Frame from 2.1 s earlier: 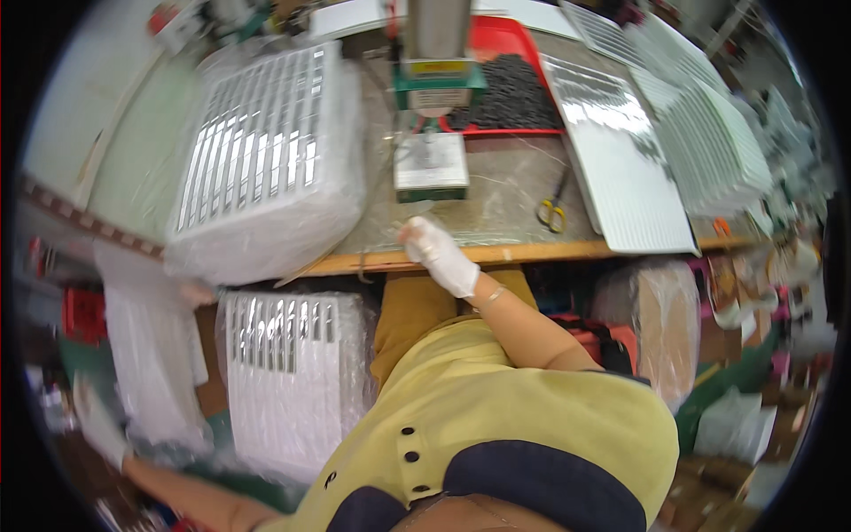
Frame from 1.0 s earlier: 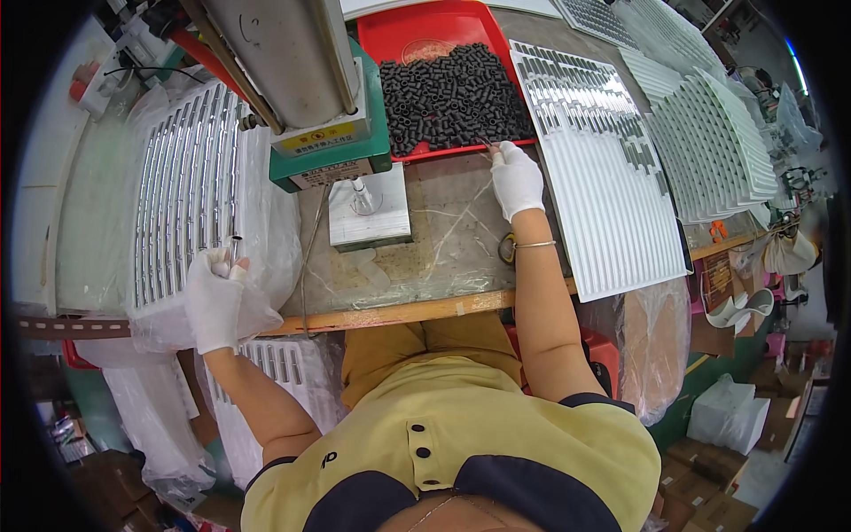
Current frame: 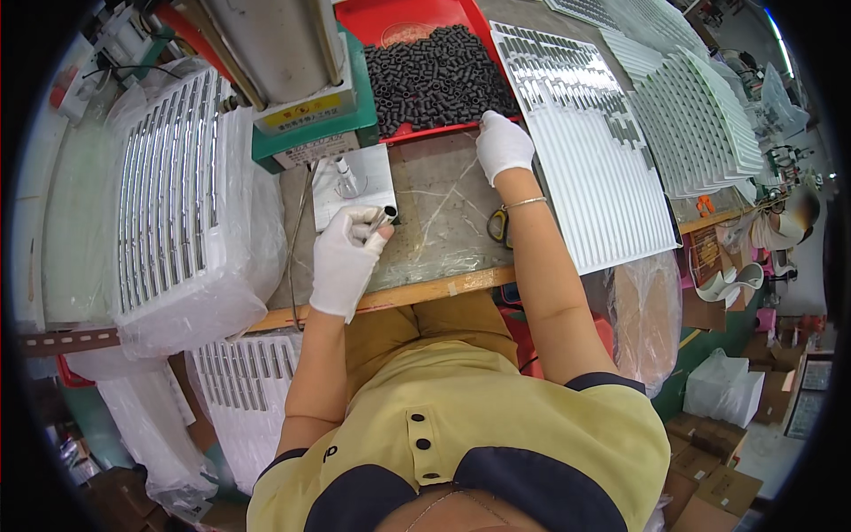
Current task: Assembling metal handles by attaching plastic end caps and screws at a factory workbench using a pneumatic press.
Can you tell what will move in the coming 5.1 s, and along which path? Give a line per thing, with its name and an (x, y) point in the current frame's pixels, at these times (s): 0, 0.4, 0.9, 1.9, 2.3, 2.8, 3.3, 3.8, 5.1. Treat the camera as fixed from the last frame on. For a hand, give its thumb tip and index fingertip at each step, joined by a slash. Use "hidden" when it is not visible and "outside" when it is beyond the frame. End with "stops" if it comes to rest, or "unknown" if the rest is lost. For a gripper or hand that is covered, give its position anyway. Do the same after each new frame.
metal tweezers: (454, 151) (432, 183) (539, 84) (402, 203) (374, 162) (409, 192) (448, 210) hidden hidden
chrome tube: (344, 173) (344, 173) (344, 173) (344, 173) (348, 196) (353, 229) (391, 237) (408, 269) (263, 293)
chrome tube: (380, 219) (395, 205) (410, 215) (372, 219) (352, 171) stops
left hand: (390, 234)/(380, 221) (401, 216)/(391, 204) (414, 227)/(405, 214) (387, 230)/(376, 222) (346, 179)/(330, 165) (364, 250)/(364, 244) (397, 260)/(395, 250) (409, 280)/(395, 272) (319, 269)/(321, 254)
right hand: (485, 131)/(489, 133) (453, 186)/(451, 182) (527, 100)/(540, 99) (381, 222)/(386, 200) (358, 177)/(363, 162) (376, 222)/(380, 189) (418, 206)/(397, 209) (469, 173)/(426, 204) (420, 132)/(427, 134)

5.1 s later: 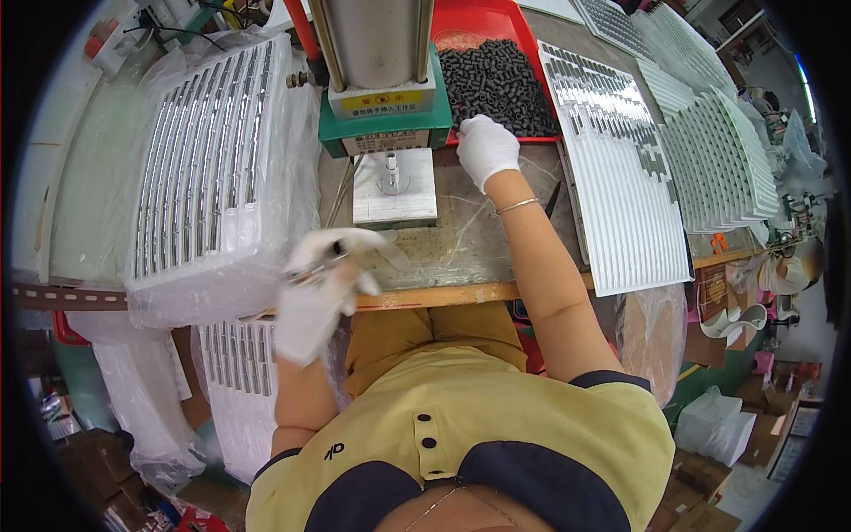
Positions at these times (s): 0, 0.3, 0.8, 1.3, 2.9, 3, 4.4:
metal tweezers: hidden (465, 189) (505, 201) (584, 111) (428, 169) (437, 176) (507, 142)
chrome tube: (303, 275) (402, 219) (457, 222) (442, 230) (328, 211) (332, 214) hidden
chrome tube: (392, 169) (392, 169) (392, 169) (392, 169) (349, 204) (353, 207) hidden
chrome tube: (328, 255) (423, 207) (474, 210) (463, 215) (387, 169) stops
black plastic plug: hidden (444, 194) (489, 205) hidden hidden hidden hidden
left hand: (361, 259)/(361, 244) (434, 218)/(420, 214) (479, 225)/(464, 217) (467, 229)/(456, 218) (361, 206)/(363, 202) (371, 217)/(372, 212) (199, 240)/(185, 233)
right hand: (464, 137)/(470, 140) (491, 195)/(496, 193) (527, 209)/(532, 211) (579, 120)/(584, 122) (407, 193)/(419, 160) (410, 200)/(423, 166) (508, 136)/(507, 149)

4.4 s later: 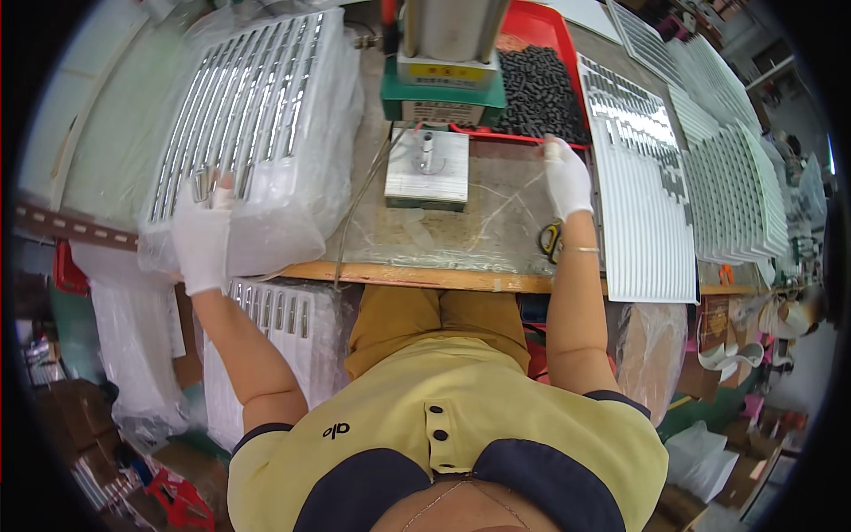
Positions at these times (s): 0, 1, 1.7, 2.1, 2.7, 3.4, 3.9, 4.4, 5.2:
metal tweezers: (543, 144) (493, 160) (591, 117) (615, 123) (482, 191) (442, 151) (479, 202) (518, 180) (511, 130)
chrome tube: (427, 146) (427, 146) (427, 146) (427, 146) (427, 146) (385, 162) hidden hidden hidden
chrome tube: (215, 182) (446, 191) (461, 203) (459, 199) (448, 197) (437, 143) stops
left hand: (232, 186)/(216, 178) (446, 205)/(432, 191) (465, 216)/(454, 202) (464, 210)/(453, 201) (461, 220)/(442, 206) (390, 171)/(388, 171) (449, 223)/(427, 213) (471, 244)/(469, 248) (229, 191)/(209, 185)
right hand: (544, 138)/(541, 151) (511, 168)/(512, 168) (594, 133)/(595, 132) (607, 132)/(610, 134) (463, 201)/(468, 192) (427, 167)/(444, 142) (450, 201)/(451, 194) (518, 171)/(475, 182) (523, 134)/(528, 137)

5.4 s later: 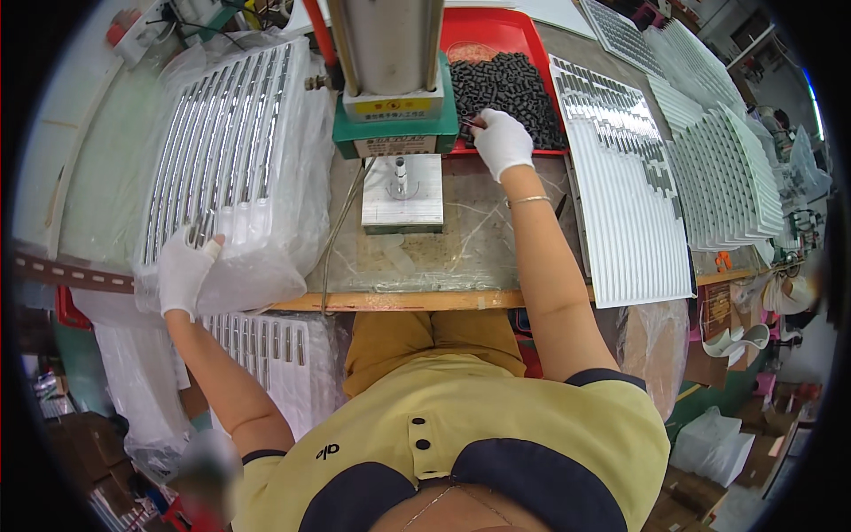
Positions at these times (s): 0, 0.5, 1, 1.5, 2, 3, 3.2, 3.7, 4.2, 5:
metal tweezers: (473, 122) (473, 126) (469, 125) (475, 201) (648, 171) (501, 207) (467, 217) (430, 170) (448, 195) (481, 215)
chrome tube: (400, 173) (400, 173) (400, 173) (400, 173) (400, 173) (400, 173) (400, 173) (392, 170) (380, 211) hidden
chrome tube: (213, 227) (381, 270) (407, 245) (435, 209) (465, 233) (458, 223) (443, 223) (409, 173) (401, 172) (401, 172)
short metal sleeve: hidden hidden hidden hidden hidden (474, 210) (456, 212) hidden hidden hidden
left hand: (215, 240)/(198, 234) (391, 280)/(372, 261) (416, 258)/(406, 244) (443, 227)/(428, 216) (472, 248)/(462, 233) (460, 246)/(443, 231) (444, 244)/(426, 231) (400, 185)/(384, 162) (392, 234)/(383, 221) (451, 274)/(452, 277)
right hand: (477, 130)/(481, 128) (478, 127)/(478, 129) (469, 130)/(472, 128) (500, 205)/(498, 196) (634, 185)/(636, 184) (488, 211)/(488, 200) (457, 223)/(462, 206) (418, 182)/(426, 168) (420, 205)/(431, 176) (496, 194)/(472, 208)

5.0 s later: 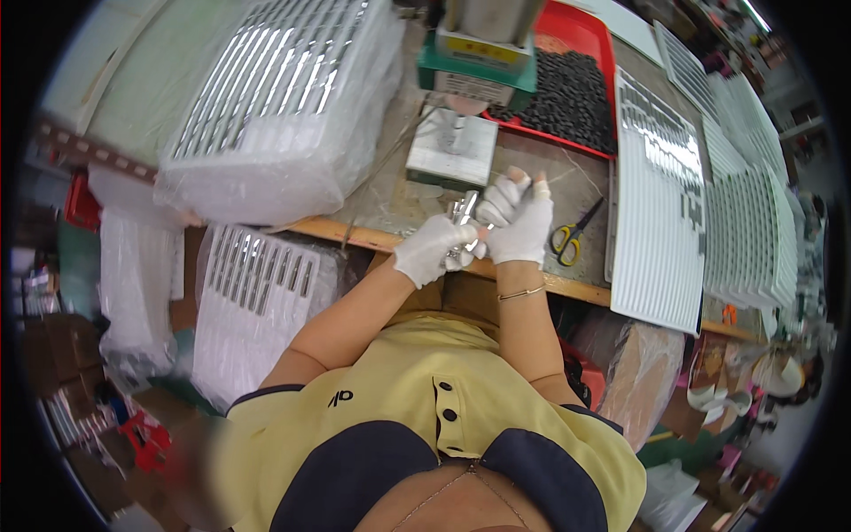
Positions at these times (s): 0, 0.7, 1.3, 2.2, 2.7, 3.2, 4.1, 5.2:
metal tweezers: (524, 189) (540, 211) (541, 205) (539, 204) (537, 201) (535, 199) (529, 201) (543, 122)
left hand: (483, 234)/(482, 239) (293, 315)/(280, 308) (286, 302)/(267, 299) (309, 298)/(289, 291) (300, 299)/(290, 292) (293, 341)/(287, 336) (327, 260)/(306, 237) (240, 136)/(230, 132)
right hand: (544, 172)/(521, 176) (574, 188)/(547, 186) (570, 185)/(543, 184) (568, 187)/(541, 184) (567, 182)/(539, 182) (564, 179)/(537, 179) (557, 183)/(533, 190) (542, 134)/(546, 135)

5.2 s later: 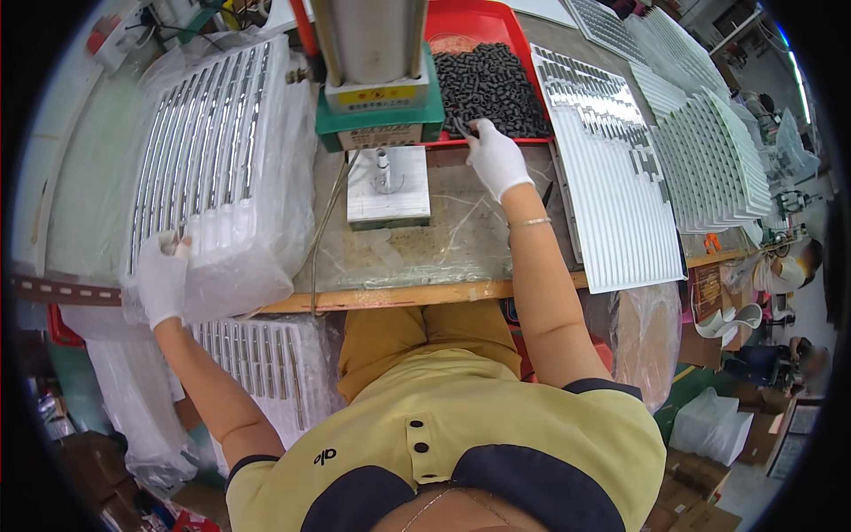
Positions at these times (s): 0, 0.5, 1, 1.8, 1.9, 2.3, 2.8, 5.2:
metal tweezers: (465, 129) (440, 107) (437, 112) (509, 138) (516, 141) (543, 93) (452, 195) (511, 133)
chrome tube: (174, 239) (281, 298) (394, 222) (443, 200) (441, 201) (434, 212) (417, 214) (391, 167)
left hand: (183, 244)/(172, 241) (290, 309)/(287, 284) (402, 228)/(396, 225) (444, 212)/(437, 194) (442, 212)/(436, 197) (435, 223)/(429, 209) (423, 225)/(416, 214) (212, 247)/(223, 221)
right hand: (468, 141)/(472, 140) (447, 115)/(452, 115) (440, 118)/(446, 118) (499, 187)/(501, 179) (528, 154)/(530, 147) (548, 108)/(563, 107) (436, 207)/(436, 197) (515, 143)/(522, 158)

